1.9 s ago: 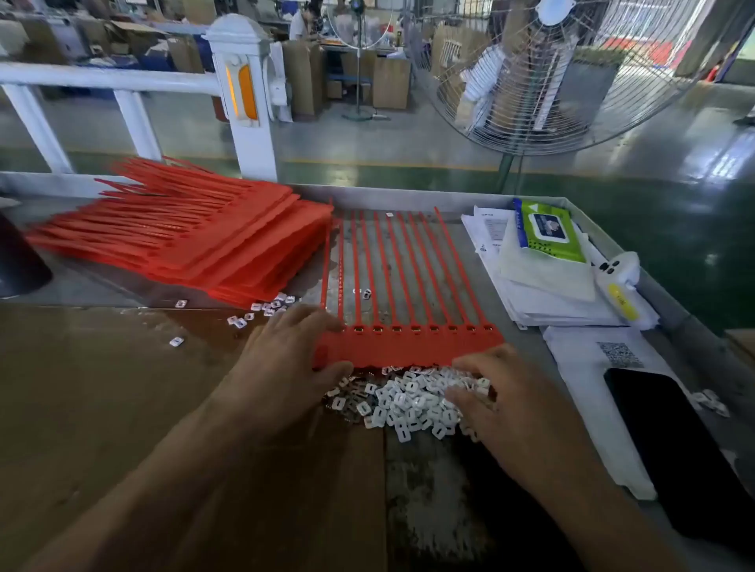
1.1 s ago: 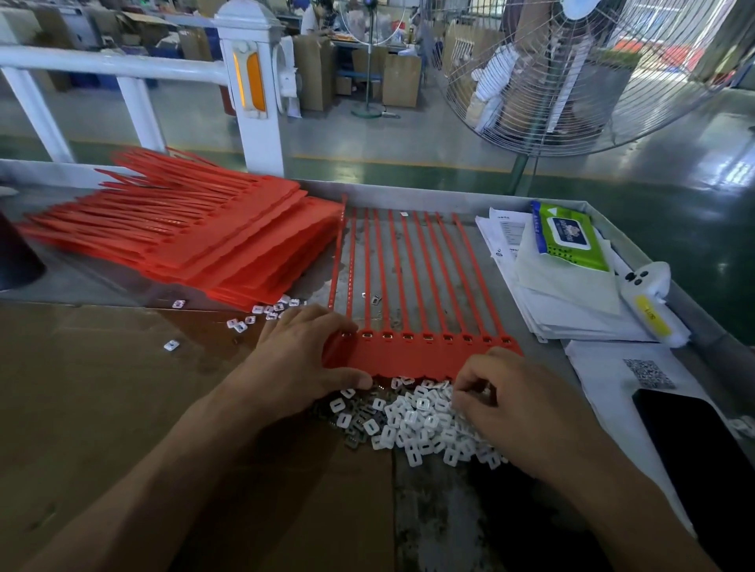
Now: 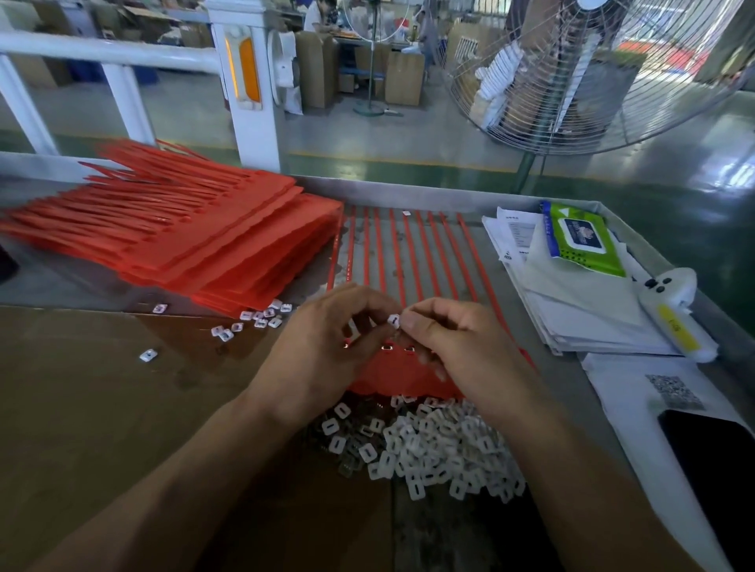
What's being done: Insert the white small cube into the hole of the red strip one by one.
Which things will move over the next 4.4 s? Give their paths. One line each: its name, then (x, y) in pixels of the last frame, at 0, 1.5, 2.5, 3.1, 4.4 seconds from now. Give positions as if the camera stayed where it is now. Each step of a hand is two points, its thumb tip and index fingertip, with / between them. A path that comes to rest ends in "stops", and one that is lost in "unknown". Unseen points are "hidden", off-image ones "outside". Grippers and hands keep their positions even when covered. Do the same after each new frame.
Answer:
small white plastic cube: (394, 320) (322, 342) stops
left hand: (391, 329)/(400, 316) (321, 329)/(326, 334) (324, 336)/(324, 334) (324, 334)/(324, 333) (346, 340)/(343, 333)
right hand: (404, 309)/(391, 320) (405, 386)/(404, 381) (409, 429)/(409, 410) (412, 406)/(416, 406) (415, 339)/(413, 340)

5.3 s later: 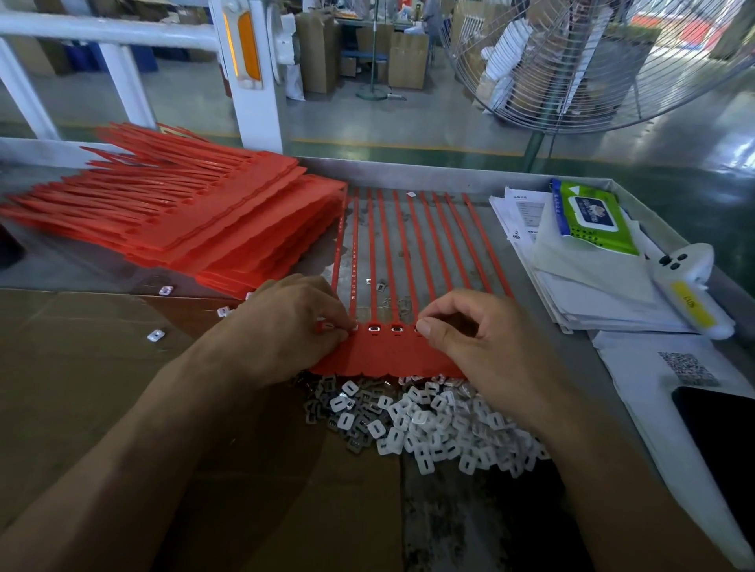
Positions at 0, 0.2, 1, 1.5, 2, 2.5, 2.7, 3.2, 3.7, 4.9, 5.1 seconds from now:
small white plastic cube: hidden hidden (407, 359) (405, 339) (404, 319) (357, 317) (369, 322) (373, 326) stops
left hand: (345, 333)/(362, 324) (352, 332)/(366, 322) (381, 318)/(388, 313) (402, 318)/(403, 311) (402, 332)/(404, 316) (361, 317)/(354, 310) (370, 320)/(366, 312) (368, 328)/(372, 311) (359, 324)/(388, 321) (418, 331)/(411, 307) (414, 325)/(409, 309)
right hand: (419, 323)/(418, 328) (408, 373)/(408, 371) (405, 350)/(408, 356) (407, 317)/(404, 308) (408, 315)/(415, 291) (411, 318)/(407, 320) (417, 313)/(414, 315) (420, 313)/(416, 320) (410, 365)/(410, 364) (427, 312)/(423, 322) (426, 311)/(420, 321)

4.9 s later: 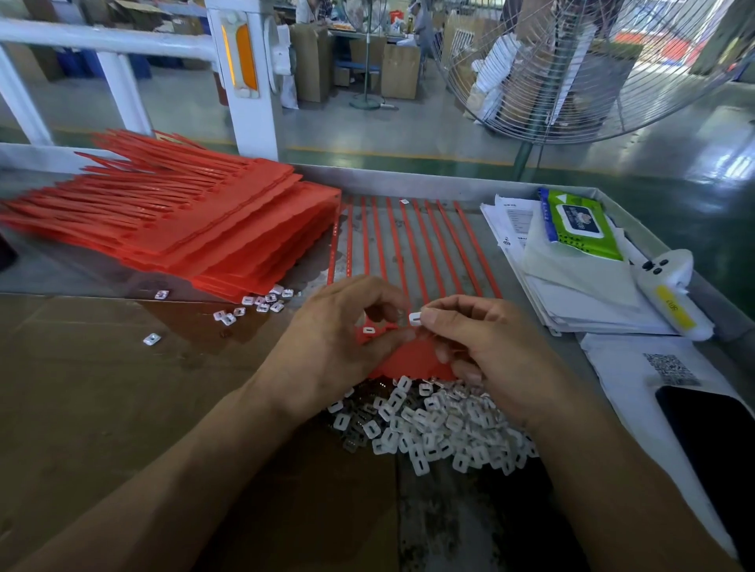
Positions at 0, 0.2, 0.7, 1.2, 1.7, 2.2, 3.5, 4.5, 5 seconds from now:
small white plastic cube: (415, 317) (413, 314) (397, 327) (392, 331) (389, 330) (393, 331) (422, 309) (393, 330) hidden
left hand: (413, 334)/(406, 310) (409, 328)/(404, 312) (400, 322)/(397, 317) (382, 319)/(391, 313) (378, 323)/(389, 321) (400, 328)/(395, 323) (414, 308)/(416, 300) (394, 326)/(396, 316) (410, 346)/(406, 334)
right hand: (422, 315)/(418, 325) (421, 314)/(415, 324) (448, 291)/(441, 307) (428, 312)/(416, 318) (416, 332)/(390, 323) (431, 330)/(394, 323) (423, 302)/(420, 320) (432, 292)/(424, 309) (427, 297)/(420, 309)

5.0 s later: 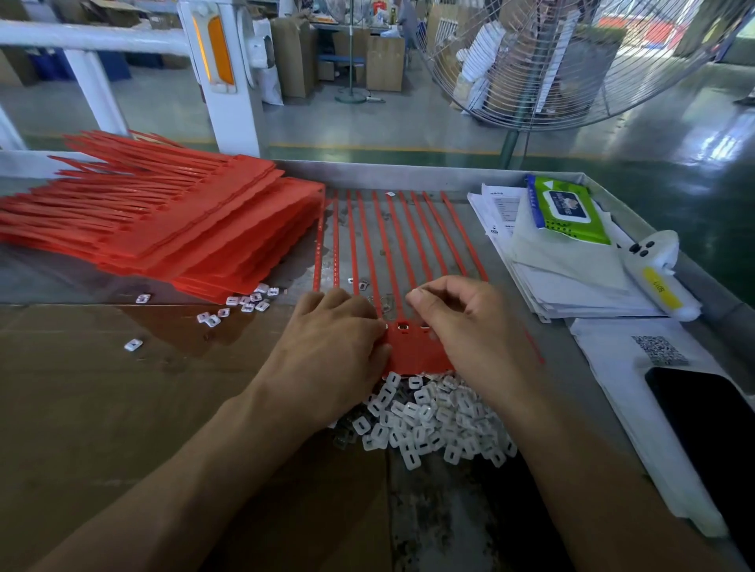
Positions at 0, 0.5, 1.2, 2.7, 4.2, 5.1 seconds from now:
small white plastic cube: hidden hidden (394, 360) (403, 326) stops
left hand: (396, 339)/(393, 328) (361, 330)/(396, 321) (346, 319)/(382, 314) (363, 322)/(383, 316) stops
right hand: (411, 288)/(405, 302) (398, 342)/(391, 341) (393, 361)/(397, 357) (413, 322)/(391, 316) (415, 315)/(412, 320) (418, 317)/(422, 319)

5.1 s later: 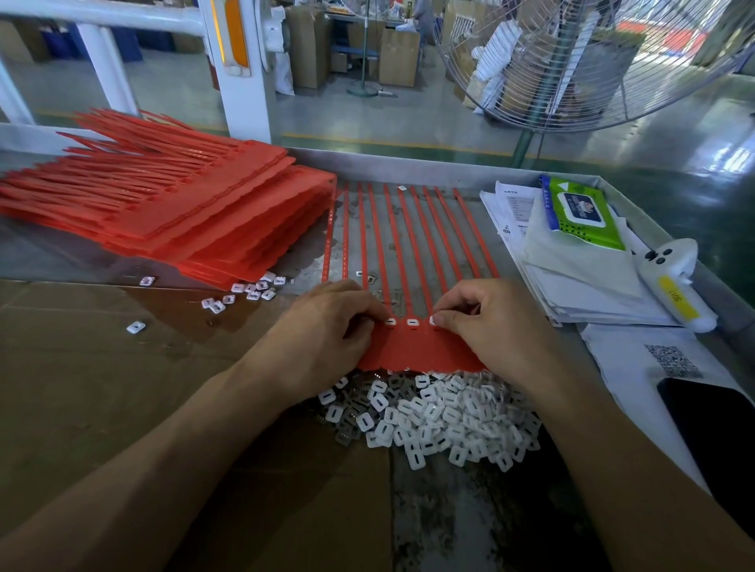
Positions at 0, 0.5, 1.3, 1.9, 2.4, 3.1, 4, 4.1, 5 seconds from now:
small white plastic cube: hidden hidden hidden hidden (466, 296) (457, 321) (455, 322) (453, 322) hidden
right hand: (428, 313)/(432, 315) (444, 323)/(422, 322) (421, 398)/(408, 380) (462, 291)/(457, 287) (469, 289)/(469, 294) (453, 312)/(449, 312) (475, 317)/(442, 320) (475, 313)/(441, 319) (428, 394)/(417, 379)

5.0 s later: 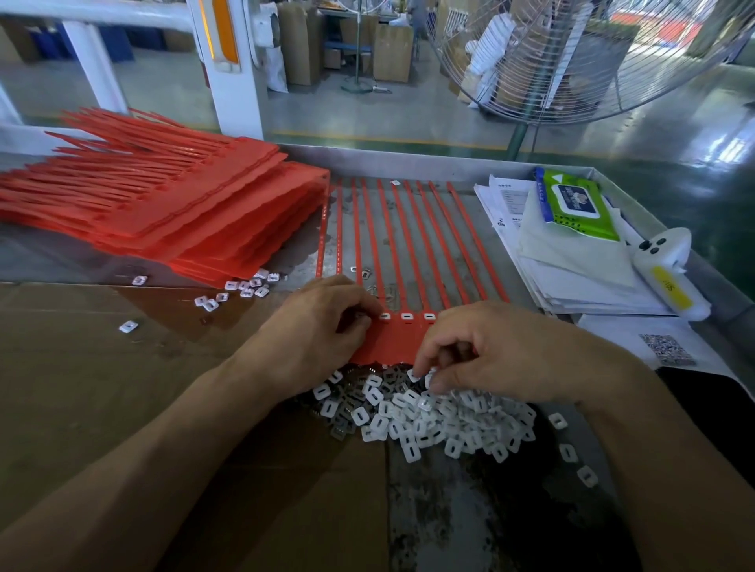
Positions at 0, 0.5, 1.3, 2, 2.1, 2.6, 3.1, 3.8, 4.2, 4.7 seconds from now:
small white plastic cube: (429, 376) (433, 365) (472, 316) (472, 318) (473, 317) (472, 315) hidden hidden hidden (475, 317)
small white plastic cube: hidden hidden hidden hidden hidden hidden hidden (426, 390) (433, 338) (499, 302)
right hand: (423, 389)/(413, 374) (431, 363)/(430, 359) (469, 307)/(470, 310) (496, 319)/(463, 311) (508, 309)/(468, 296) (491, 315)/(463, 313) (446, 365)/(439, 356) (425, 400)/(429, 382) (432, 327)/(434, 337) (500, 294)/(502, 305)

